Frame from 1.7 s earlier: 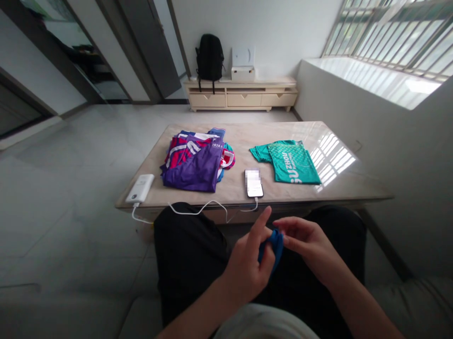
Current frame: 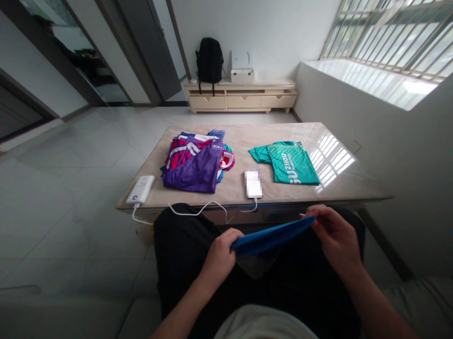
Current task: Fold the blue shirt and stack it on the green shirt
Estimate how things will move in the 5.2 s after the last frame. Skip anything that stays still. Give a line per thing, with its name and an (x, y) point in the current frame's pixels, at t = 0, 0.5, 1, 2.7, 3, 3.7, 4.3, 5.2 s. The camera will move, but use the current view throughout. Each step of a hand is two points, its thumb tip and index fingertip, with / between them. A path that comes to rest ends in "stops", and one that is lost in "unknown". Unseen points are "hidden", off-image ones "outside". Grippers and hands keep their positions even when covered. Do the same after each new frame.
blue shirt: (273, 238) (272, 236) (274, 236) (277, 201) (248, 76) (236, 159) (240, 212) (241, 174)
left hand: (232, 249)/(248, 243) (222, 247)/(239, 240) (225, 233)/(225, 229) (195, 141)/(198, 136) unknown
right hand: (309, 220)/(310, 218) (320, 215)/(320, 212) (328, 217)/(328, 213) (377, 135)/(369, 135) unknown

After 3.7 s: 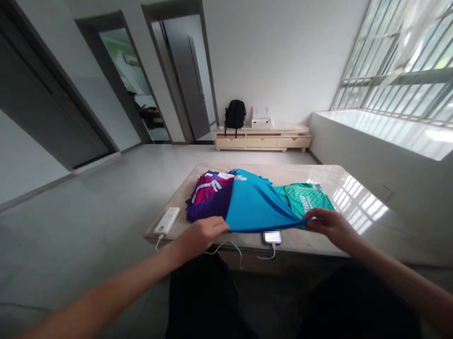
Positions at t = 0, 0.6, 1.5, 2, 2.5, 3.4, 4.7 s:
blue shirt: (258, 204) (261, 257) (260, 214) (260, 213) (260, 213) (259, 210) (329, 143)
left hand: (222, 229)/(229, 234) (210, 308)/(214, 316) (233, 236)/(238, 226) (230, 232)/(240, 228) (235, 226)/(234, 224) (235, 232)/(239, 228) (302, 127)/(302, 124)
right hand: (304, 222)/(305, 220) (322, 331)/(320, 337) (282, 232)/(285, 238) (277, 237)/(282, 238) (277, 236)/(282, 241) (278, 222)/(283, 219) (390, 116)/(387, 122)

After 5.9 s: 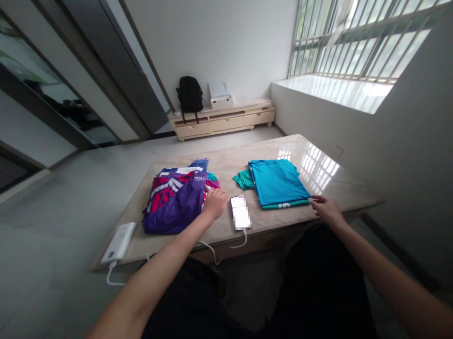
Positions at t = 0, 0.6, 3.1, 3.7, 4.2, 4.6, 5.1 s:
purple shirt with red and white print: (174, 202) (175, 203) (282, 313) (267, 301) (299, 309) (289, 320) (227, 321)
left hand: (227, 199)/(227, 197) (192, 206)/(182, 199) (276, 326)/(275, 293) (229, 305)/(237, 288) unknown
right hand: (312, 200)/(310, 199) (273, 228)/(271, 225) (275, 317)/(273, 290) (299, 269)/(300, 254) (325, 246)/(321, 220) (326, 271)/(327, 263) (258, 314)/(255, 310)

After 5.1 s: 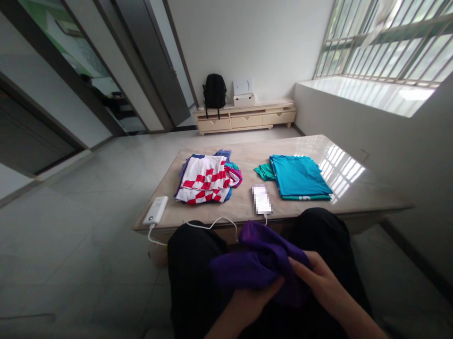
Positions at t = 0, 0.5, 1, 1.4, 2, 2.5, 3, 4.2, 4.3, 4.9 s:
purple shirt with red and white print: (262, 264) (287, 268) (275, 266) (273, 258) (271, 263) (270, 256) (267, 257) (267, 257) (267, 257) (263, 260)
left hand: (277, 282)/(268, 258) (251, 280)/(259, 264) (247, 257)/(252, 257) (251, 255)/(258, 256) (276, 271)/(285, 283) (270, 259)/(276, 253) (268, 258)/(272, 261) (273, 258)/(273, 256) (273, 258)/(274, 255) (273, 270)/(273, 274)
right hand: (288, 263)/(282, 266) (316, 255)/(307, 242) (301, 242)/(296, 239) (300, 244)/(302, 235) (277, 262)/(273, 274) (276, 265)/(269, 264) (275, 271)/(267, 259) (271, 261)/(272, 261) (271, 261)/(272, 261) (267, 263)/(272, 266)

